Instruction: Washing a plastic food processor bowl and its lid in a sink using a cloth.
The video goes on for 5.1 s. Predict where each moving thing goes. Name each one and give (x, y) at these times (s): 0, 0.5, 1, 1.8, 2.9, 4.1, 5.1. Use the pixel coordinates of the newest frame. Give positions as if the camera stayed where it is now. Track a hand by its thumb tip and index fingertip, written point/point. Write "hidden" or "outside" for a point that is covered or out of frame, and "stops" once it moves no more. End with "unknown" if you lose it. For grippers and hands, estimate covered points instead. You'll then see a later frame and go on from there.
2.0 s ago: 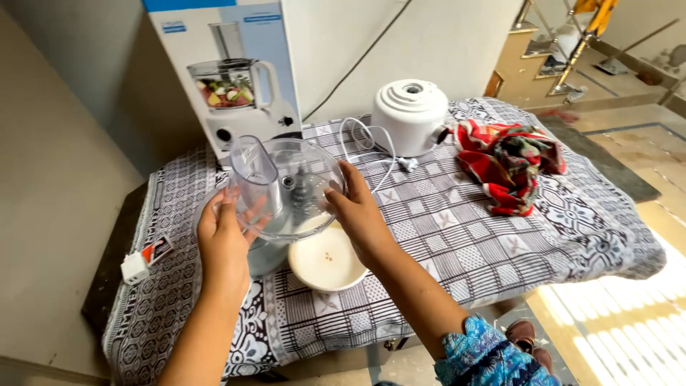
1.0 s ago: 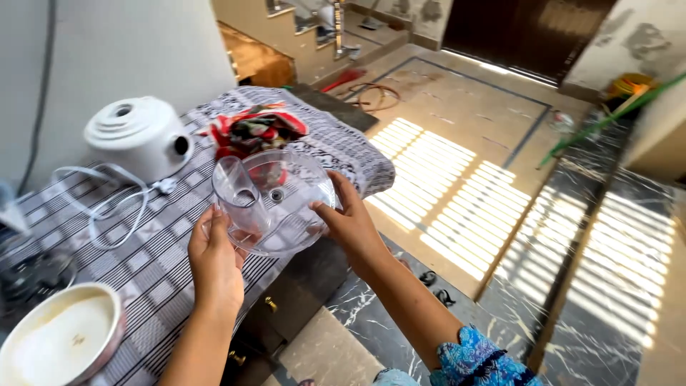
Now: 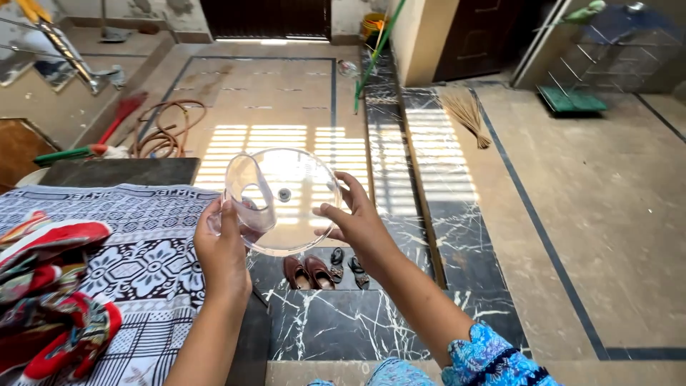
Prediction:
clear plastic food processor lid: (283, 200) (393, 157) (493, 124) (580, 86) outside outside outside
left hand: (227, 201)/(231, 194) (350, 157)/(344, 153) (454, 118)/(446, 116) (546, 72)/(537, 73) outside outside outside
right hand: (319, 208)/(333, 176) (428, 163)/(435, 141) (532, 131)/(536, 115) (614, 97)/(624, 89) outside outside outside

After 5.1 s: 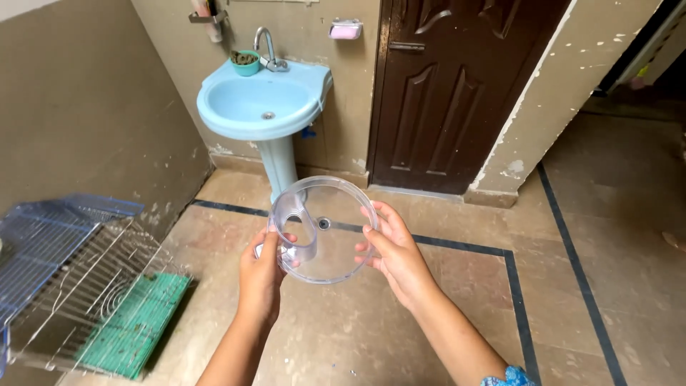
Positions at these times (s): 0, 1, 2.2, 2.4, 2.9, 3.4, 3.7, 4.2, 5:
clear plastic food processor lid: (323, 228) (317, 92) (254, 61) (249, 65) (249, 72) (250, 75) (249, 81) (247, 80) (254, 81)
left hand: (272, 229)/(285, 225) (286, 92)/(294, 99) (230, 59)/(237, 67) (227, 60)/(233, 69) (229, 62)/(232, 72) (233, 64)/(232, 75) (235, 69)/(232, 80) (234, 69)/(233, 79) (243, 70)/(243, 80)
right hand: (367, 228)/(369, 205) (347, 82)/(342, 78) (275, 50)/(276, 54) (270, 56)/(271, 62) (277, 52)/(277, 60) (286, 49)/(284, 63) (286, 52)/(282, 66) (282, 62)/(282, 66) (278, 64)/(280, 65)

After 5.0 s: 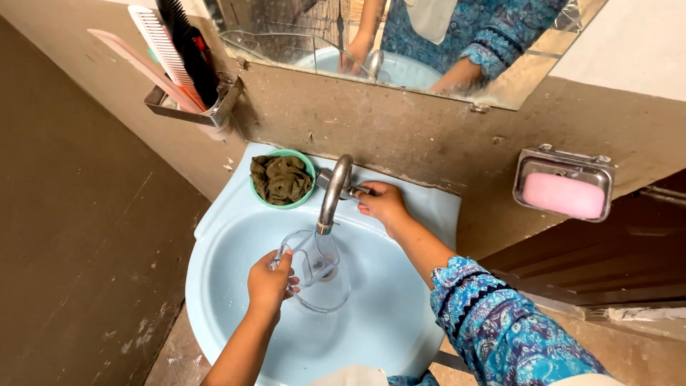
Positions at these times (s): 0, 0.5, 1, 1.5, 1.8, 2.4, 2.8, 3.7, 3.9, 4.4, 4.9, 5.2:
clear plastic food processor lid: (314, 270) (327, 268) (329, 269) (323, 272) (315, 271) (314, 272) (316, 270) (315, 276) (318, 275) (322, 277) (326, 266) (344, 274)
left hand: (290, 251)/(287, 253) (309, 245)/(298, 254) (311, 247)/(308, 257) (299, 244)/(304, 246) (294, 243)/(306, 248) (297, 249)/(298, 242) (293, 247)/(300, 243) (273, 266)/(283, 268) (271, 269)/(284, 272) (275, 269)/(287, 274) (294, 252)/(304, 263) (314, 249)/(292, 252)
right hand: (357, 194)/(358, 187) (357, 198)/(357, 186) (355, 197)/(358, 185) (322, 240)/(325, 242) (312, 271)/(316, 253) (313, 262)/(317, 261) (308, 269)/(313, 250) (321, 243)/(307, 242) (320, 279)/(316, 257) (316, 276)/(320, 249) (356, 289)/(341, 267) (357, 248)/(349, 240)

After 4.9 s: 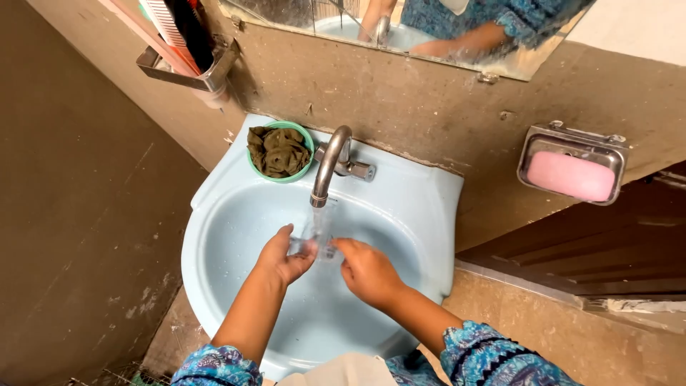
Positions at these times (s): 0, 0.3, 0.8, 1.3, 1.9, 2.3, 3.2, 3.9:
clear plastic food processor lid: (319, 241) (337, 249) (329, 261) (314, 253) (301, 252) (290, 257) (290, 251) (279, 252)
left hand: (289, 226)/(299, 237) (307, 223)/(286, 225) (314, 224)/(304, 226) (283, 230)/(278, 236) (278, 241)/(276, 234) (266, 249)/(264, 244) (265, 242)/(262, 238) (247, 251)/(245, 249)
right hand: (348, 264)/(334, 242) (351, 224)/(343, 216) (321, 221)/(324, 218) (319, 233)/(296, 233) (361, 195)/(360, 163) (358, 185)/(368, 168) (350, 175)/(373, 174) (323, 209)/(326, 215)

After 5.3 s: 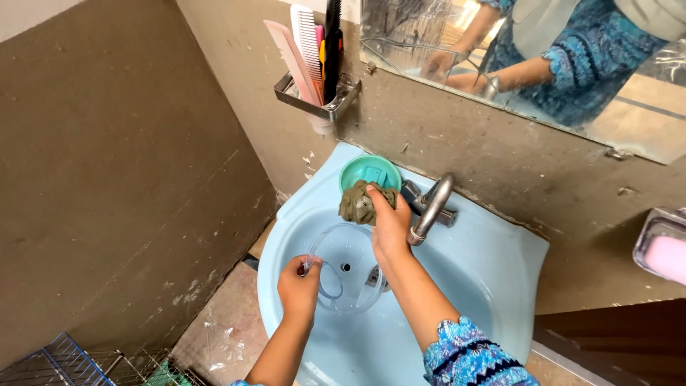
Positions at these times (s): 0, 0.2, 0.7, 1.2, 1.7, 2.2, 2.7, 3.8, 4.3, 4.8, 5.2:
clear plastic food processor lid: (345, 268) (347, 264) (362, 275) (368, 287) (385, 285) (375, 294) (373, 300) (365, 294) (373, 293) (361, 282) (354, 272)
olive green washing cloth: (362, 203) (352, 221) (351, 258) (385, 265) (366, 259) (368, 261) (350, 281) (374, 269) (350, 272) (373, 276) (374, 275)
left hand: (319, 260)/(316, 261) (317, 258)/(318, 257) (324, 265)/(331, 266) (334, 272)/(339, 269) (349, 268)/(352, 261) (343, 279)/(351, 248) (336, 288)/(349, 257) (331, 286)/(337, 255) (335, 280)/(344, 252) (326, 280)/(328, 248) (319, 278)/(314, 242)
right hand: (372, 187)/(373, 182) (376, 206)/(374, 200) (347, 274)/(353, 247) (403, 256)/(403, 248) (374, 273)/(386, 242) (374, 272)/(373, 254) (359, 289)/(351, 273) (380, 280)/(378, 268) (368, 291)/(344, 271) (383, 293)/(389, 277) (380, 283)/(386, 275)

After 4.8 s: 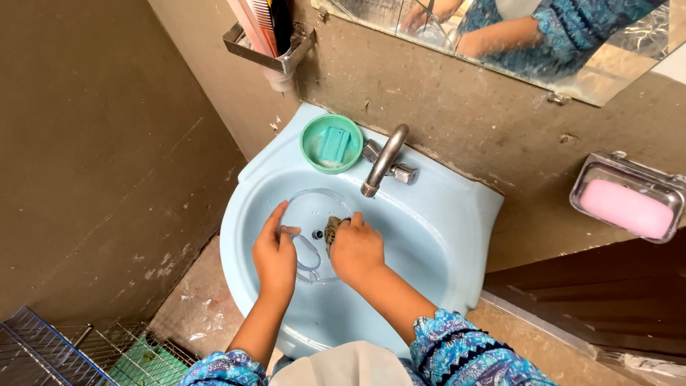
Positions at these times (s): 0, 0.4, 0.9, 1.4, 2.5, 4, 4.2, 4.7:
clear plastic food processor lid: (318, 235) (312, 226) (327, 242) (331, 246) (330, 246) (306, 224) (304, 222) (301, 219)
olive green washing cloth: (334, 232) (334, 230) (338, 218) (320, 222) (301, 233) (322, 137) (326, 140) (318, 147)
left hand: (283, 233)/(285, 203) (277, 232)/(271, 198) (300, 240)/(289, 217) (298, 246)/(294, 211) (296, 244)/(297, 204) (279, 223)/(274, 190) (276, 221)/(274, 189) (274, 219)/(273, 186)
right hand: (343, 247)/(350, 232) (339, 237)/(345, 229) (352, 223)/(349, 191) (332, 237)/(327, 217) (309, 237)/(300, 223) (320, 149)/(325, 122) (318, 149)/(321, 133) (330, 152)/(322, 138)

